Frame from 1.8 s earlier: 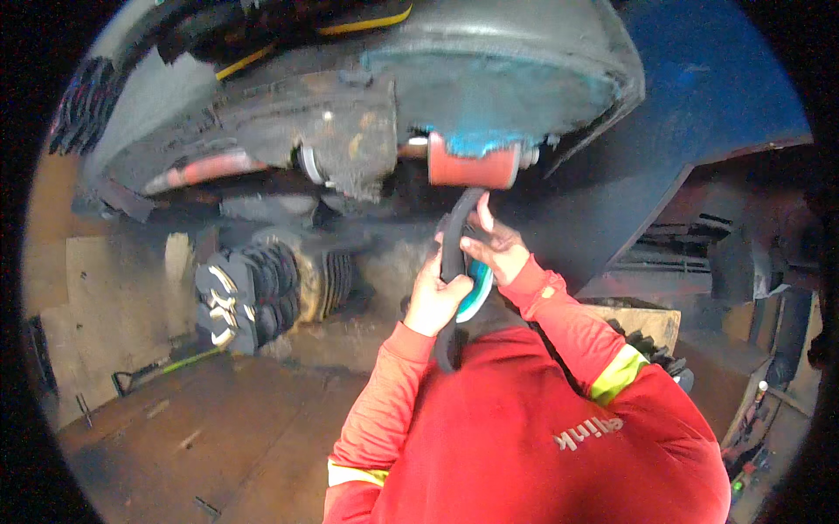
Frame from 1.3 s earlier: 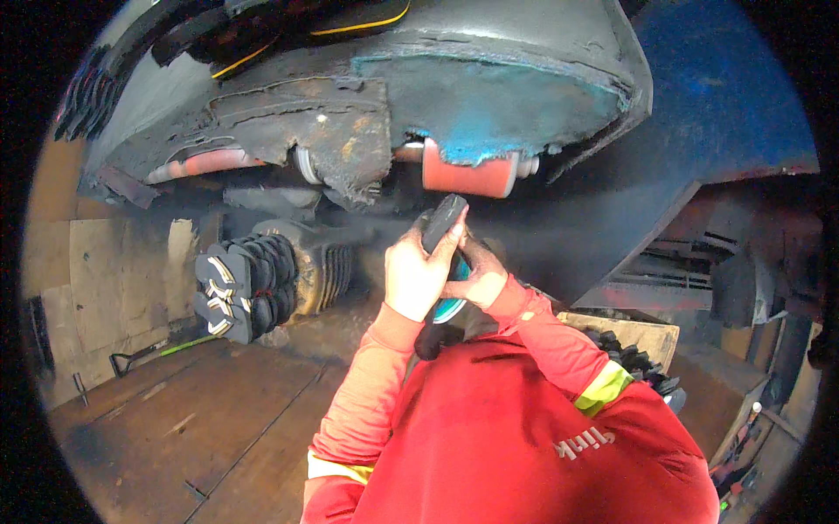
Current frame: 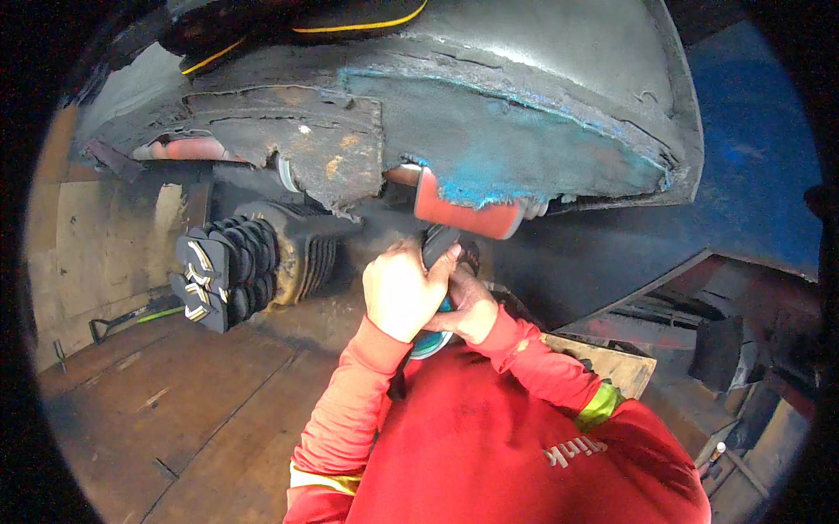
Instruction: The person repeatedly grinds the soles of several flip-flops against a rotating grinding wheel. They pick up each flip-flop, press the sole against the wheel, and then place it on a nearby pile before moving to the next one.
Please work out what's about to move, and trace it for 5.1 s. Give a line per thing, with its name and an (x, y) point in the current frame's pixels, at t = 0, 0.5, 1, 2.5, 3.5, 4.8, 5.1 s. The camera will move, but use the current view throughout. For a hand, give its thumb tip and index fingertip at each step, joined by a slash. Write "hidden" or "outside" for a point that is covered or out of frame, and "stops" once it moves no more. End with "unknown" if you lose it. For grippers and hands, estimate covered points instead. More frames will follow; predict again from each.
black flip-flop with teal strap: (430, 299) (447, 277) (441, 278) (445, 293) (439, 270) (442, 265) (442, 260)
left hand: (457, 250)/(427, 245) (463, 268)/(443, 237) (460, 249)/(432, 241) (472, 235)/(450, 228) (456, 258)/(429, 243) (461, 256)/(436, 240) (443, 275)/(434, 251)
right hand: (420, 330)/(420, 258) (440, 306)/(446, 251) (411, 319)/(421, 260) (445, 300)/(444, 242) (427, 296)/(427, 251) (429, 300)/(435, 251) (435, 296)/(433, 255)

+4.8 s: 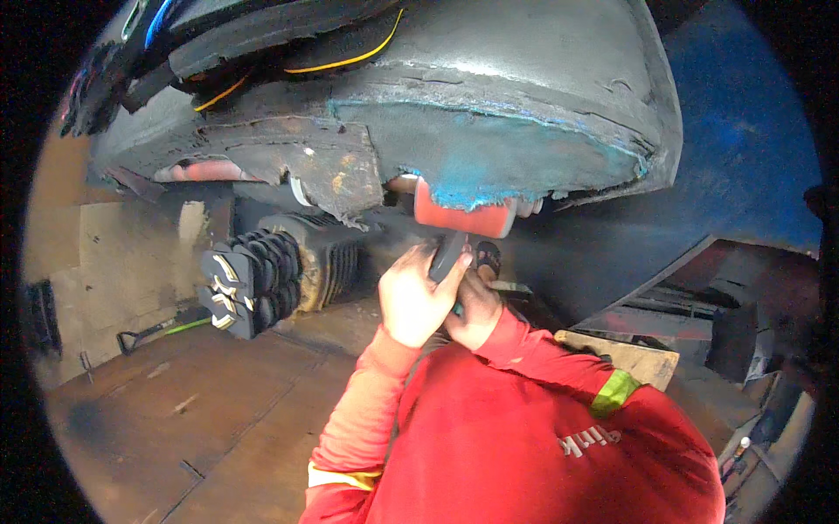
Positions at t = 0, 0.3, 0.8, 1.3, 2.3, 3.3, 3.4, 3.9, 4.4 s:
black flip-flop with teal strap: (450, 266) (450, 261) (366, 352) (277, 371) hidden hidden hidden hidden hidden
black flip-flop with white-grey strap: hidden hidden (638, 460) (638, 460) (638, 460) (638, 460) (638, 460) (644, 447) (557, 375)
left hand: (466, 256)/(443, 243) (451, 276)/(441, 254) (322, 352)/(323, 335) (176, 341)/(168, 285) (139, 104)/(116, 62) (126, 113)/(122, 72) (118, 205)/(107, 159) (413, 361)/(426, 348) (504, 374)/(515, 331)
right hand: (442, 300)/(443, 253) (447, 296)/(443, 257) (435, 350)/(426, 308) (377, 388)/(369, 299) unknown

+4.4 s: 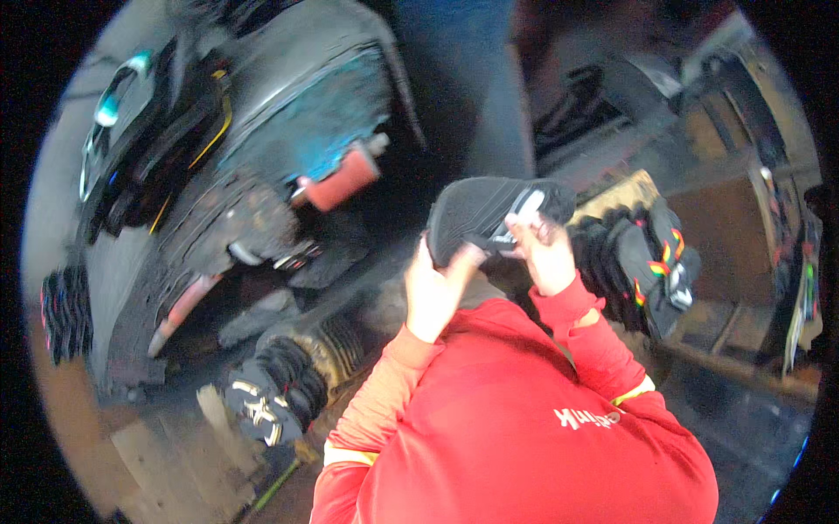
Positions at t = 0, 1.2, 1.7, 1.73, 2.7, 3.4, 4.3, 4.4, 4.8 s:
black flip-flop with white-grey strap: (498, 214) (360, 224) (366, 223) (365, 225) (379, 217) (365, 254) (362, 239) stops
left hand: (470, 258)/(454, 229) (368, 227)/(359, 228) (374, 225)/(366, 231) (375, 224)/(367, 232) (385, 222)/(375, 220) (383, 281)/(345, 274) (380, 258)/(343, 233) (381, 264)/(345, 237) (377, 257)/(345, 230)
right hand: (514, 215)/(514, 226) (377, 274)/(363, 231) (387, 271)/(367, 229) (387, 271)/(368, 229) (398, 261)/(378, 223) (380, 218)/(360, 222) (372, 219)/(362, 233) (372, 222)/(361, 239) (379, 218)/(373, 236)

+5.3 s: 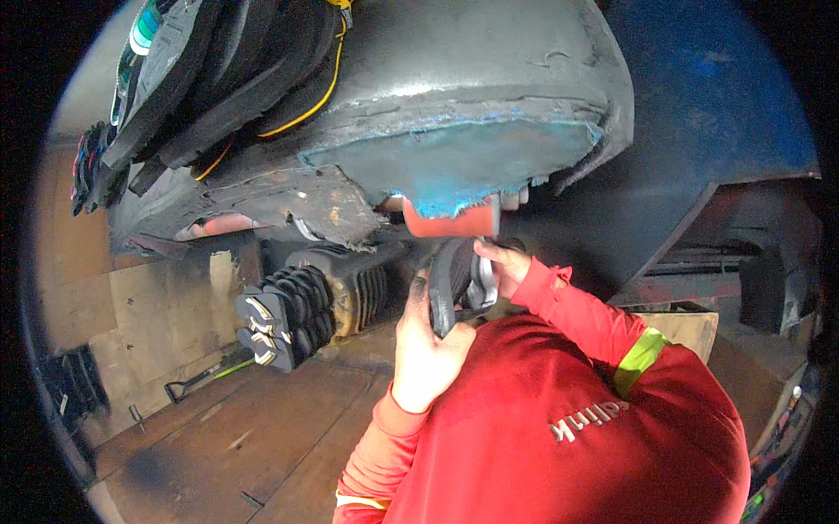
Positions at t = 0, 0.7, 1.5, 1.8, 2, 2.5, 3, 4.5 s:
black flip-flop with white-grey strap: (455, 282) (444, 296) (433, 311) (450, 282) (451, 288) (441, 282) (435, 301) hidden
left hand: (459, 322)/(443, 269) (444, 359)/(423, 292) (436, 382)/(407, 299) (449, 336)/(440, 263) (449, 350)/(439, 273) (444, 341)/(431, 272) (441, 363)/(422, 286) (444, 357)/(428, 289)
right hand: (472, 243)/(451, 241) (467, 259)/(450, 243) (466, 270)/(458, 240) (475, 246)/(457, 241) (479, 250)/(463, 243) (464, 246)/(448, 241) (463, 260)/(458, 234) (465, 253)/(450, 243)

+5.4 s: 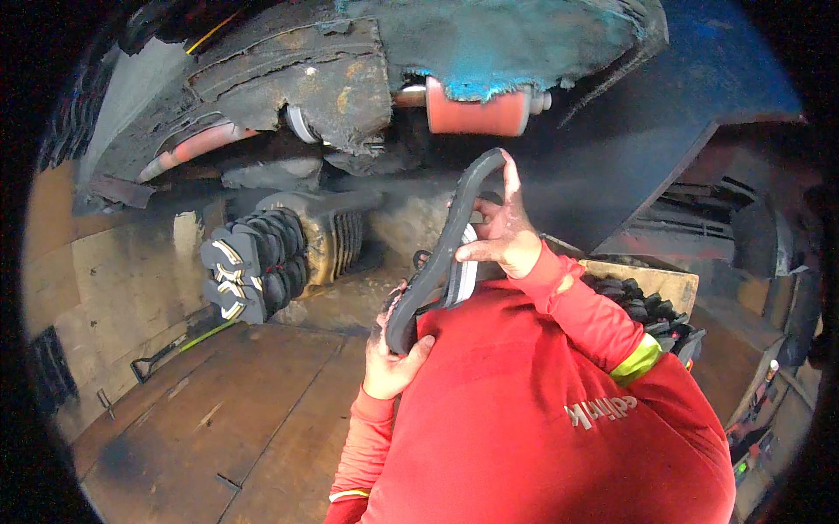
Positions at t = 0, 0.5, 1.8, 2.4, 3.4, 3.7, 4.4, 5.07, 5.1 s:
black flip-flop with white-grey strap: (443, 252) (429, 218) (447, 224) (468, 223) (471, 216) (474, 209) (464, 195) (470, 206) (470, 206)
left hand: (429, 341)/(407, 298) (427, 291)/(400, 219) (460, 228)/(436, 184) (479, 180)/(475, 152) (476, 153)/(454, 165) (477, 157)/(460, 154) (473, 167)/(447, 181) (475, 161)/(453, 168) (473, 164)/(452, 172)
right hand: (460, 256)/(501, 155) (450, 186)/(463, 151) (454, 246)/(470, 158) (472, 216)/(457, 157) (468, 220)/(452, 174) (476, 231)/(458, 175) (467, 243)/(461, 199) (476, 235)/(461, 200) (476, 237)/(461, 200)

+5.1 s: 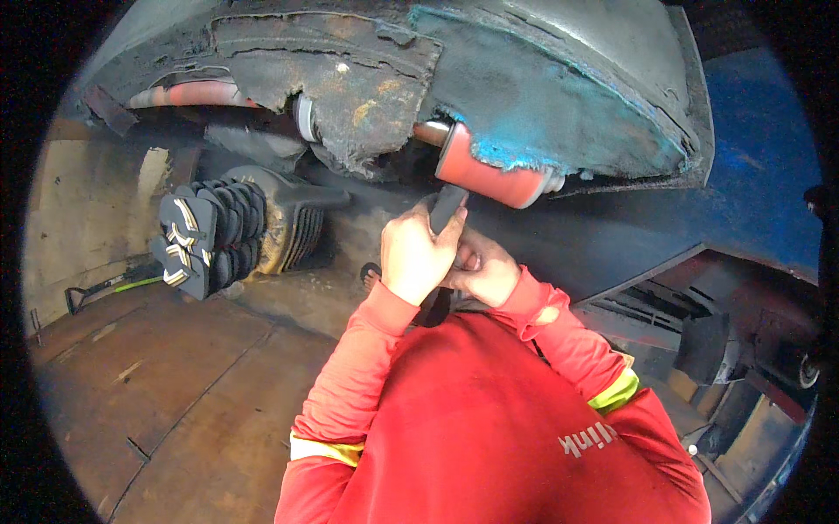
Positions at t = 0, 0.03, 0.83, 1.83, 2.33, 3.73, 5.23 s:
black flip-flop with white-grey strap: (443, 252) (443, 252) (456, 231) (443, 262) (446, 227) (451, 225) (454, 233)
left hand: (465, 212)/(439, 210) (463, 215)/(438, 214) (464, 243)/(457, 206) (469, 204)/(445, 208) (461, 232)/(446, 204) (472, 230)/(447, 216) (468, 217)/(447, 209)
right hand: (439, 279)/(435, 240) (438, 281)/(434, 240) (455, 258)/(457, 220) (427, 270)/(431, 228) (443, 257)/(445, 222) (438, 256)/(443, 223) (441, 264)/(456, 234)

